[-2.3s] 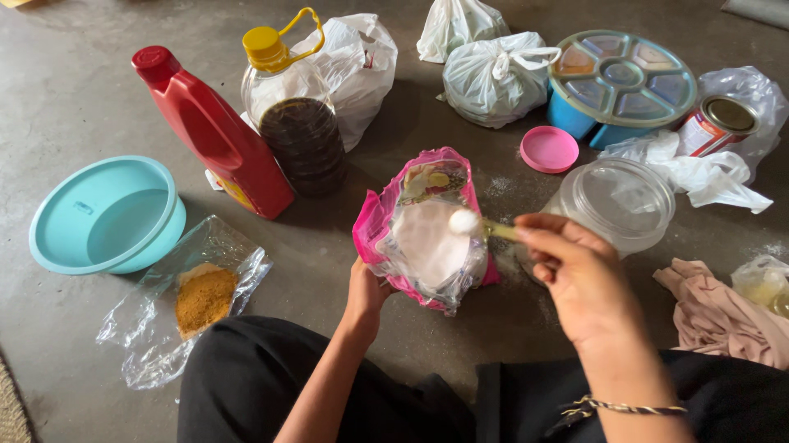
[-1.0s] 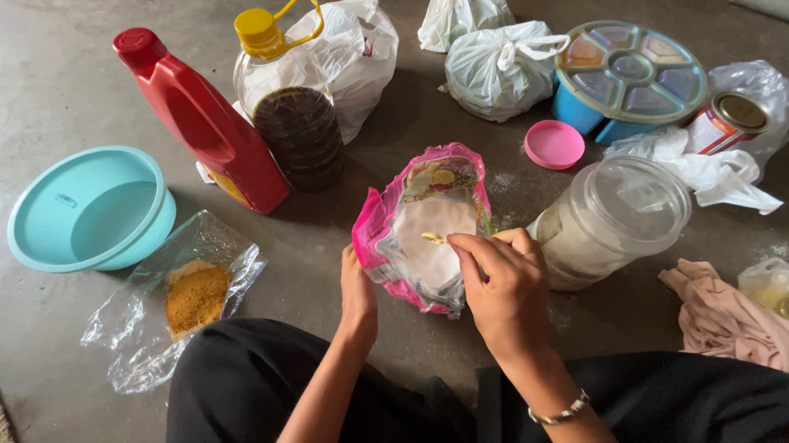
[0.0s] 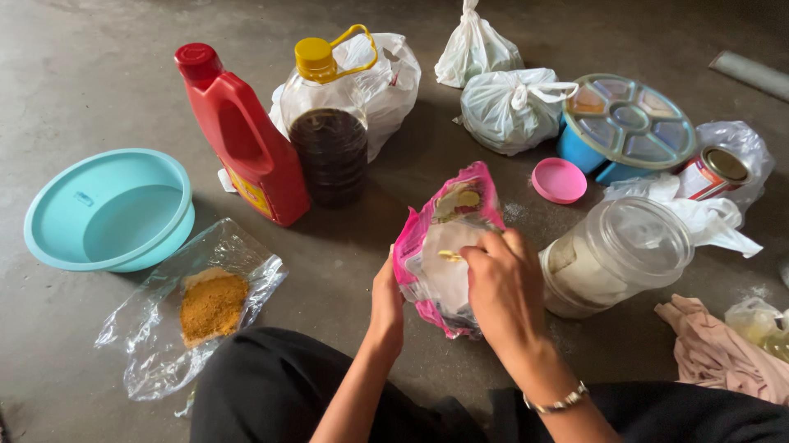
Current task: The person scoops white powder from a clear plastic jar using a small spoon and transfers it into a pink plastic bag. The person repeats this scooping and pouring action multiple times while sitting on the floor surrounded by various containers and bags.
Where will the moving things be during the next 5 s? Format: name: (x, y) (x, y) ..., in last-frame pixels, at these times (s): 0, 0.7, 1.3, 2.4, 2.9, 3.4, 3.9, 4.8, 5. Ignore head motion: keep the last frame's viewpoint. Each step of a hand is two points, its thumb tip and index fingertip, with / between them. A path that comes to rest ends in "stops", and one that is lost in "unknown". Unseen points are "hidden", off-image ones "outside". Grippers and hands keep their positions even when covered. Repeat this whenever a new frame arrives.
small yellow plastic spoon: (455, 256) (428, 261) (459, 264) (473, 268) (484, 276) (489, 286) (654, 221) (508, 275) (491, 278)
pink plastic bag of white powder: (446, 252) (448, 254) (453, 260) (456, 262) (466, 254) (457, 253) (455, 252) stops
left hand: (392, 247)/(421, 245) (384, 250)/(413, 245) (386, 250)/(414, 243) (390, 251)/(411, 246) (407, 268)/(422, 259) stops
right hand: (475, 264)/(465, 252) (444, 257)/(437, 254) (474, 263)/(471, 261) (480, 269)/(477, 257) (494, 281)/(498, 271) (506, 282)/(503, 276) (690, 240)/(687, 231) (524, 278)/(523, 269) (499, 284)/(501, 277)

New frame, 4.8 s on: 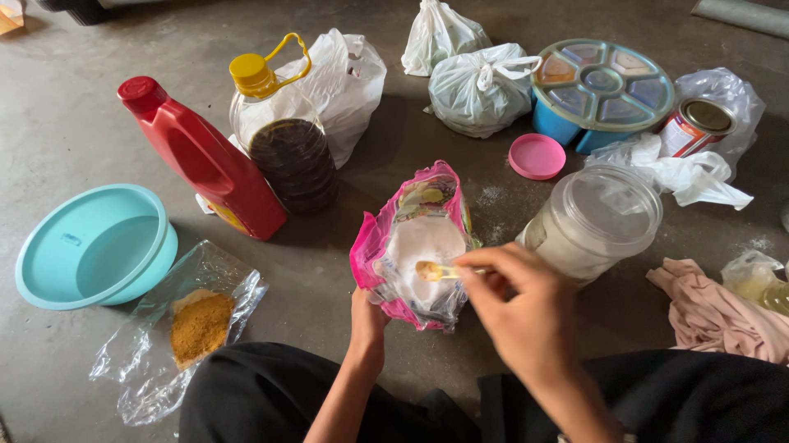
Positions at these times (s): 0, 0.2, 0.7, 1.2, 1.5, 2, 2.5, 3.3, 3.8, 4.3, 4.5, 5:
small yellow plastic spoon: (446, 272) (435, 276) (452, 275) (622, 196) (606, 199) (440, 264) (441, 289) (626, 179) (610, 196) (435, 274) (430, 286) (441, 289)
right hand: (462, 273)/(461, 263) (443, 281)/(444, 274) (479, 273)/(474, 265) (641, 204)/(648, 205) (635, 206)/(646, 193) (458, 271)/(461, 257) (456, 280)/(453, 275) (661, 204)/(654, 193) (646, 198)/(655, 188) (448, 281)/(443, 273) (438, 292)/(441, 285) (533, 263)/(541, 240)

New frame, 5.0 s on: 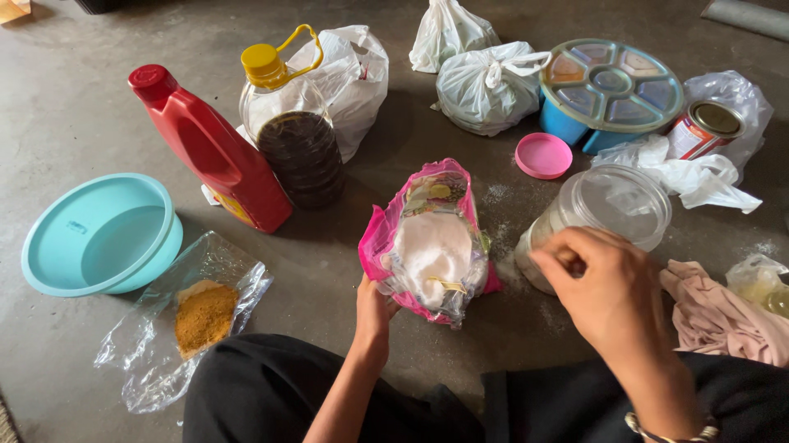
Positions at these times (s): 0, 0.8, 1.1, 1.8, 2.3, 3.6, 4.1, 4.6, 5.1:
small yellow plastic spoon: (448, 285) (448, 285) (450, 288) (549, 213) (640, 192) (539, 219) (634, 194) (462, 257) (444, 291)
right hand: (542, 260)/(551, 237) (498, 258)/(505, 251) (450, 298)/(459, 284) (594, 228)/(575, 234) (648, 203)/(661, 209) (581, 233)/(570, 227) (642, 208)/(655, 210) (465, 270)/(474, 265) (453, 287)/(459, 286)

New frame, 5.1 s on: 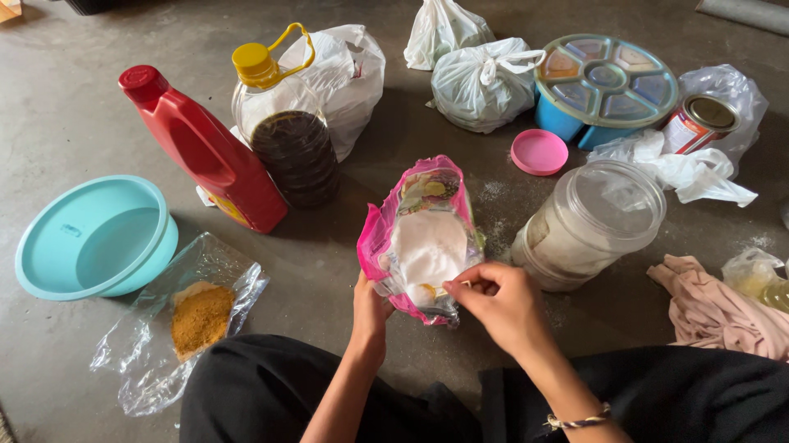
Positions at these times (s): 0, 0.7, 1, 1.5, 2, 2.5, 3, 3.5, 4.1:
small yellow plastic spoon: (440, 290) (644, 193) (620, 202) (452, 250) (433, 285) (553, 208) (628, 197) (435, 276) (461, 269)
left hand: (379, 263)/(387, 252) (379, 263)/(387, 253) (378, 264)/(387, 255) (381, 261)/(389, 250) (380, 262)/(389, 252) (378, 261)/(390, 251) (379, 261)/(385, 249) (386, 263)/(403, 258) (381, 265)/(399, 265)
right hand: (448, 287)/(455, 285) (662, 198)/(673, 203) (628, 209)/(637, 215) (455, 260)/(464, 257) (444, 283)/(451, 281) (593, 223)/(586, 219) (643, 200)/(657, 202) (441, 281)/(449, 279) (484, 267)/(481, 268)

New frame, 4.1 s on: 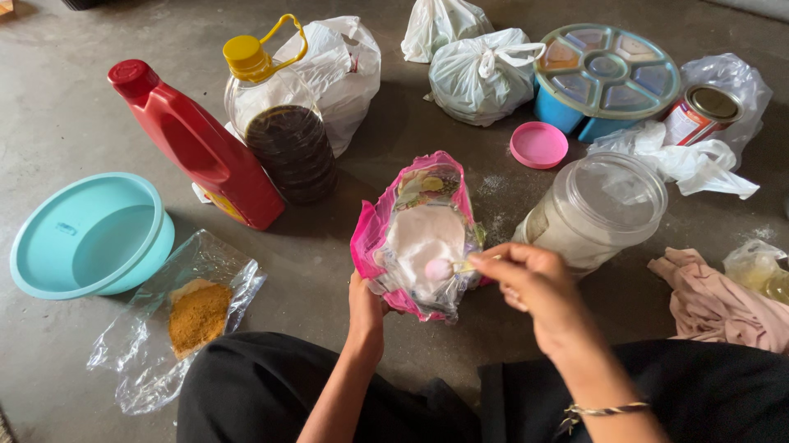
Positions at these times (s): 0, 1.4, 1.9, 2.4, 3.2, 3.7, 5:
small yellow plastic spoon: (459, 266) (436, 266) (450, 267) (633, 191) (438, 262) (448, 271) (612, 197)
left hand: (378, 263)/(396, 262) (381, 274)/(396, 256) (375, 259)/(387, 250) (377, 260)/(387, 252) (381, 255)/(399, 252) (377, 259)/(396, 254) (340, 250)/(359, 234)
right hand: (482, 264)/(478, 265) (438, 272)/(444, 270) (472, 263)/(470, 265) (645, 192)/(654, 196) (439, 268)/(445, 266) (462, 263)/(462, 265) (625, 193)/(631, 192)

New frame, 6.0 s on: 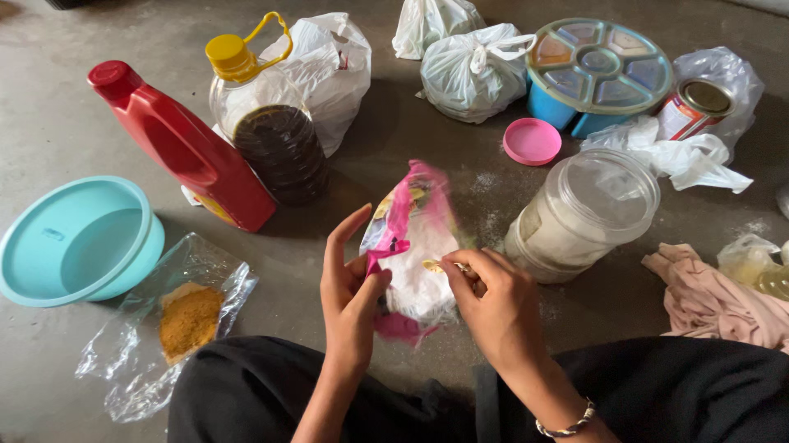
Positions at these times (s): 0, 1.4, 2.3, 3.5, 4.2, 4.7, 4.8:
small yellow plastic spoon: (441, 266) (565, 190) (416, 265) (635, 180) (417, 265) (424, 296) (425, 294)
pink plastic bag of white powder: (413, 252) (420, 266) stops
left hand: (387, 271)/(364, 203) (349, 243)/(354, 230) (354, 243)/(366, 236) (352, 246)/(375, 251) (351, 245)/(365, 246) stops
right hand: (448, 267)/(450, 260) (615, 198)/(603, 200) (427, 275)/(425, 262) (656, 193)/(660, 189) (427, 276)/(429, 264) (428, 292)/(434, 287) (439, 286)/(444, 282)

